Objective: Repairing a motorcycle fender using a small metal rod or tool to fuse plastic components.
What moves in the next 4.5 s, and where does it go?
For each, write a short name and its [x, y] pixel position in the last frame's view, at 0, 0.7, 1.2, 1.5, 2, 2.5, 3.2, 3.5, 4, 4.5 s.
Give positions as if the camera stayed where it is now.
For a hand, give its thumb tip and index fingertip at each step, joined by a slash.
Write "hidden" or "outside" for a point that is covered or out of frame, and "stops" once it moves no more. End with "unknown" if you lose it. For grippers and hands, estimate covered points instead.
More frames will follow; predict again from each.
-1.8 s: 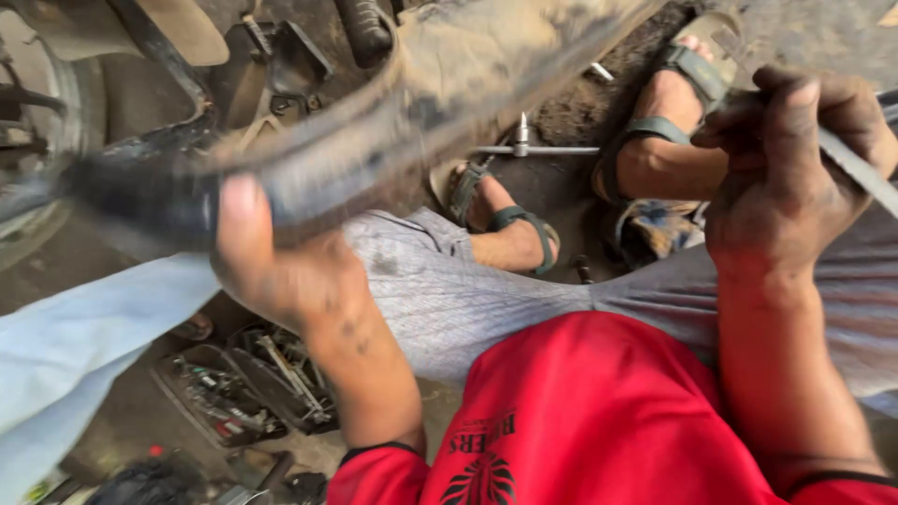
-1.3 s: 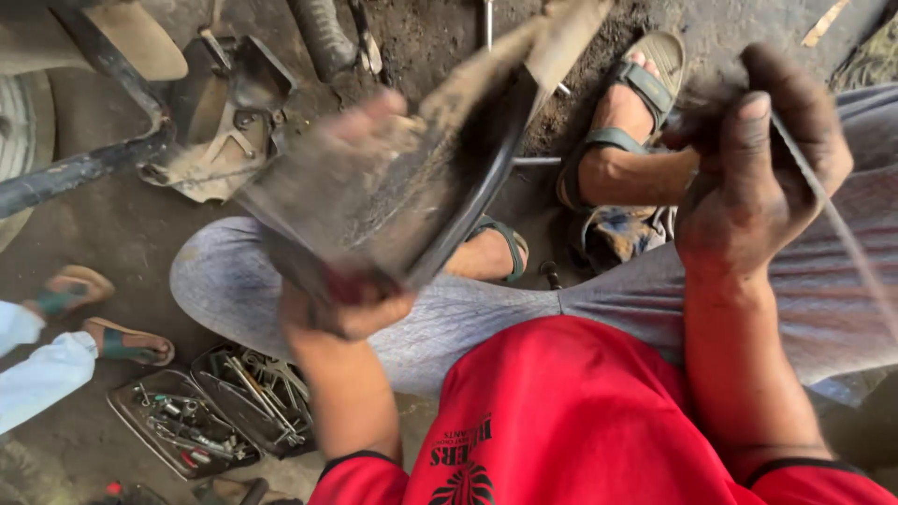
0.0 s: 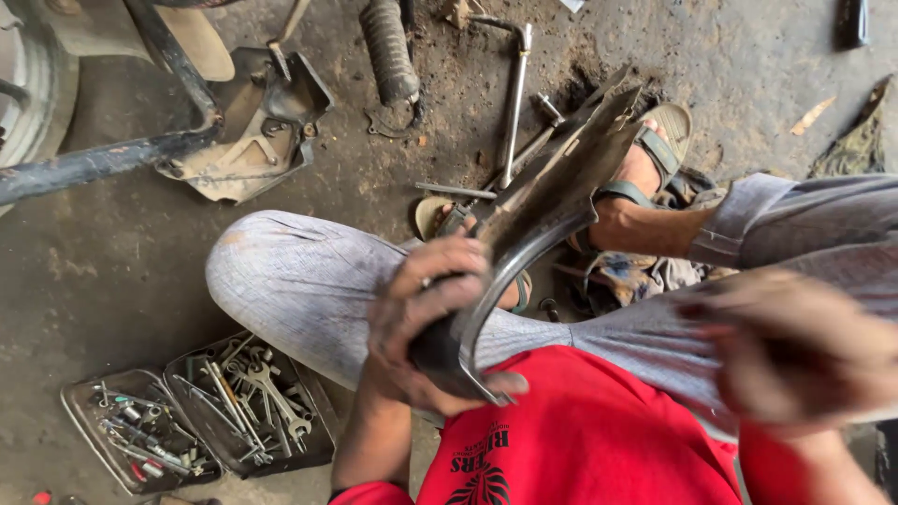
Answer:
curved black motorcycle fender: [533, 224] [609, 250] [609, 243] [602, 245] [606, 235] [600, 230] [599, 229] [585, 244] [579, 233] [577, 230]
thin flat metal blade tool: hidden [637, 462] [581, 337] [586, 320] [594, 304] [597, 312] [587, 308] [641, 279] [646, 247] [634, 208]
left hand: [524, 391]/[474, 286] [576, 389]/[563, 355] [592, 395]/[564, 353] [591, 396]/[567, 360] [593, 394]/[569, 355] [587, 390]/[559, 342] [577, 389]/[550, 348] [570, 383]/[536, 334] [570, 378]/[531, 320] [569, 373]/[536, 324]
right hand: [732, 306]/[726, 305] [610, 436]/[601, 386] [568, 334]/[565, 305] [575, 319]/[571, 293] [582, 296]/[585, 279] [578, 302]/[585, 284] [583, 291]/[583, 268] [607, 275]/[614, 259] [636, 254]/[646, 234] [612, 207]/[621, 199]

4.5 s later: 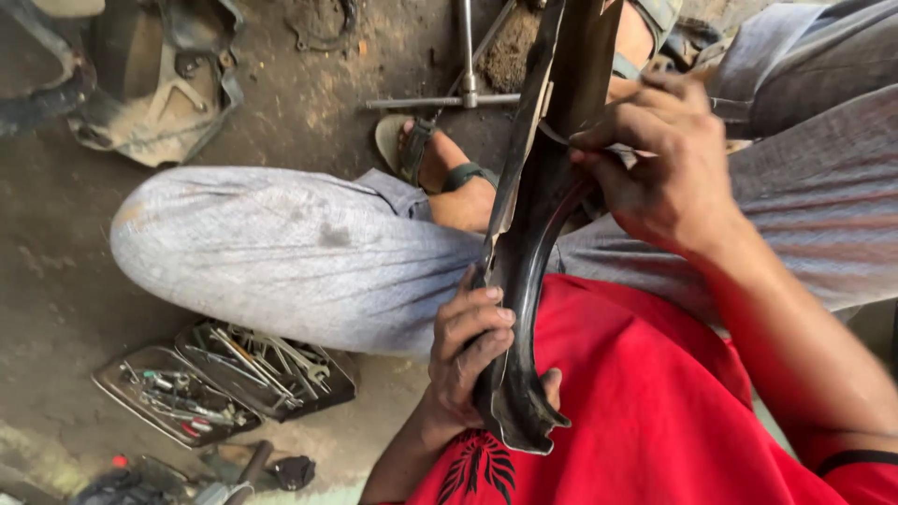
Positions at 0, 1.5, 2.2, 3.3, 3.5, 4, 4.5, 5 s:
curved black motorcycle fender: [540, 196] [499, 190] [452, 374] [308, 184] [311, 191] stops
thin flat metal blade tool: [610, 151] hidden outside [671, 14] outside outside outside outside
left hand: [556, 366]/[502, 337] [524, 374]/[458, 314] outside/[529, 345] [89, 326]/[142, 290] [99, 334]/[146, 295] [106, 342]/[153, 305] [114, 366]/[150, 319] [121, 359]/[153, 309]
right hand: [583, 153]/[592, 143] outside outside [694, 25]/[701, 0] outside outside outside outside

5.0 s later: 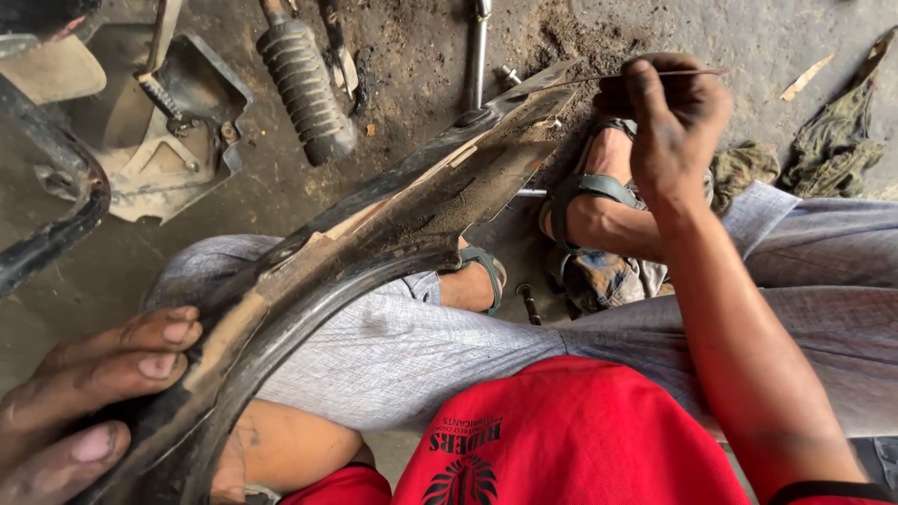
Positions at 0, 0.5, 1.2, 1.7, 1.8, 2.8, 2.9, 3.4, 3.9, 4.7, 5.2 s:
curved black motorcycle fender: [337, 260] [332, 261] [329, 262] [339, 262] [352, 254] [322, 263] [314, 273] [317, 257] [302, 285] [210, 333] [272, 320]
thin flat metal blade tool: [617, 77] [608, 98] [598, 118] [563, 148] [560, 134] [573, 146] [580, 139] [609, 177] [596, 194] [563, 181] [585, 197]
left hand: [111, 414]/[156, 360] [130, 413]/[151, 376] [194, 484]/[105, 410] [157, 479]/[136, 434] [189, 486]/[146, 448] outside/[111, 414] outside/[113, 410] [235, 504]/[96, 402] outside/[83, 396] outside/[81, 399] [159, 496]/[131, 389]
right hand: [636, 64]/[626, 66] [616, 82]/[603, 87] [630, 89]/[620, 103] [568, 148]/[564, 143] [558, 164]/[550, 154] [571, 154]/[572, 138] [571, 157]/[571, 139] [599, 173]/[581, 160] [598, 180]/[590, 165] [589, 189]/[570, 181] [599, 188]/[580, 182]

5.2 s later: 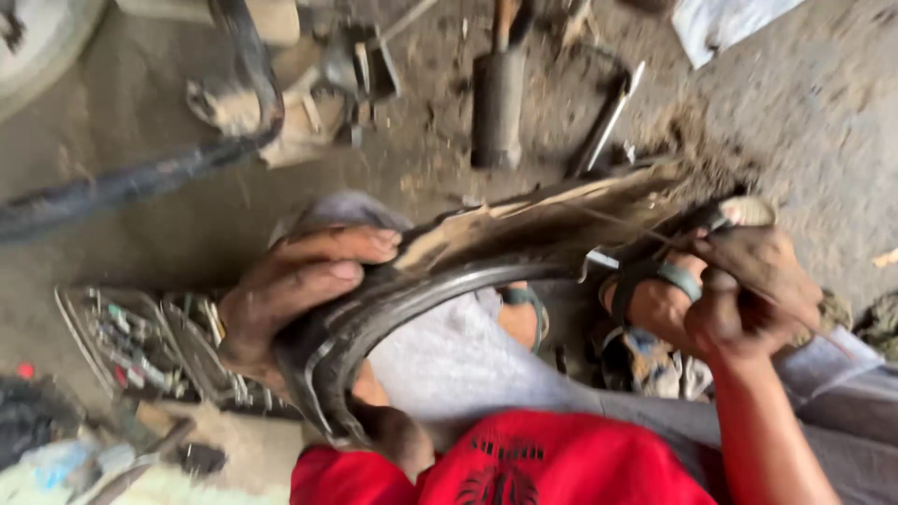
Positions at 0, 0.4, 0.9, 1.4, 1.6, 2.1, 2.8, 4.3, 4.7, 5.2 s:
curved black motorcycle fender: [463, 252] [461, 244] [465, 249] [476, 244] [469, 244] [452, 230] [452, 233] [491, 258] stops
thin flat metal blade tool: [695, 252] [680, 269] [672, 281] [721, 241] [717, 225] [666, 253] [713, 263] [734, 239] [694, 273] [712, 263]
left hand: [342, 359]/[329, 267] [357, 390]/[331, 268] [404, 438]/[326, 273] [405, 424]/[329, 275] [376, 404]/[316, 270] [353, 352]/[300, 265] [348, 359]/[298, 277] [404, 416]/[404, 375] [409, 434]/[406, 374] [447, 468]/[411, 354]
right hand: [712, 249]/[695, 238] [686, 259]/[675, 244] [680, 270]/[663, 260] [693, 247]/[679, 235] [678, 243]/[671, 232] [704, 254]/[693, 247] [699, 250]/[684, 252] [653, 212]/[646, 198] [638, 254]/[622, 240] [653, 244]/[631, 214]

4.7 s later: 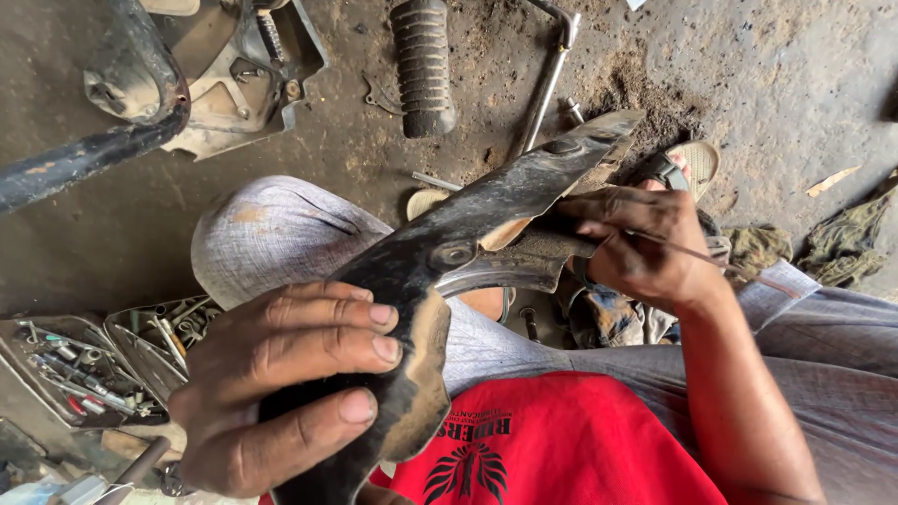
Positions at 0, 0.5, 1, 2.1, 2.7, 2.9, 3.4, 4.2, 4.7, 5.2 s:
curved black motorcycle fender: [435, 250] [443, 247] [448, 247] [462, 238] [474, 238] [485, 239] [486, 236] [492, 252] [490, 245] [487, 244]
thin flat metal blade tool: [659, 241] [676, 230] [662, 239] [676, 221] [666, 242] [684, 262] [702, 226] [673, 248] [653, 227] [655, 200]
left hand: [361, 469]/[351, 399] [412, 503]/[356, 373] [420, 498]/[363, 372] [399, 486]/[339, 369] [419, 446]/[391, 386] [434, 467]/[388, 375] [415, 460]/[380, 377] [422, 452]/[408, 415] [398, 437]/[387, 411] [400, 457]/[402, 440]
right hand: [603, 226]/[586, 213] [617, 214]/[593, 185] [599, 214]/[583, 195] [623, 215]/[600, 189] [614, 242]/[597, 231] [611, 245]/[590, 238] [606, 233]/[594, 223] [612, 240]/[601, 228] [642, 230]/[632, 238] [630, 215]/[620, 202]

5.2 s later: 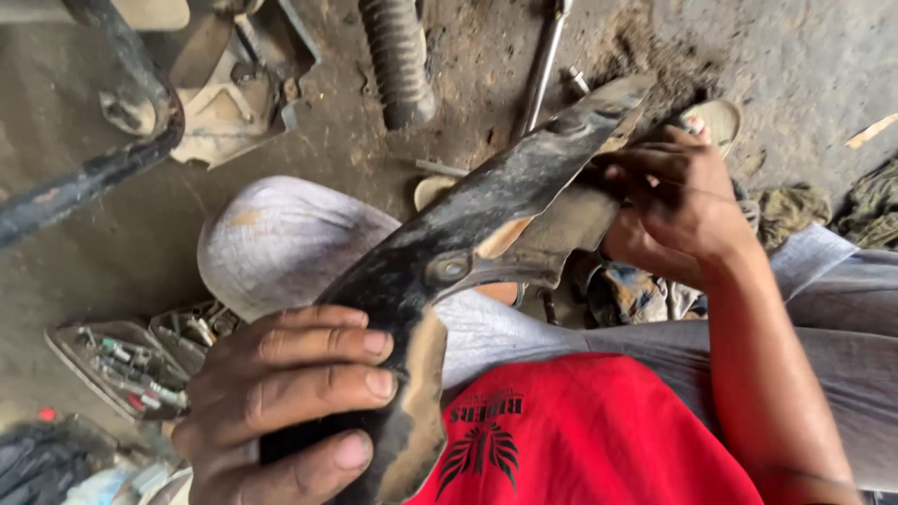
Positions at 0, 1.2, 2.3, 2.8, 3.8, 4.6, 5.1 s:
curved black motorcycle fender: [435, 252] [489, 259] [485, 248] [455, 209] [488, 223] [521, 252] [508, 247]
thin flat metal blade tool: [645, 175] [680, 159] [705, 189] [676, 149] [640, 168] [652, 176] [661, 173]
left hand: [357, 473]/[348, 461] [404, 444]/[402, 414] [350, 426]/[357, 399] [280, 411]/[280, 377] [385, 435]/[390, 414] [422, 458]/[432, 461] [394, 449]/[408, 457]
right hand: [620, 194]/[608, 181] [639, 164]/[639, 150] [665, 188]/[662, 167] [665, 161]/[663, 142] [638, 198]/[621, 178] [644, 202]/[633, 178] [655, 181]/[646, 164]

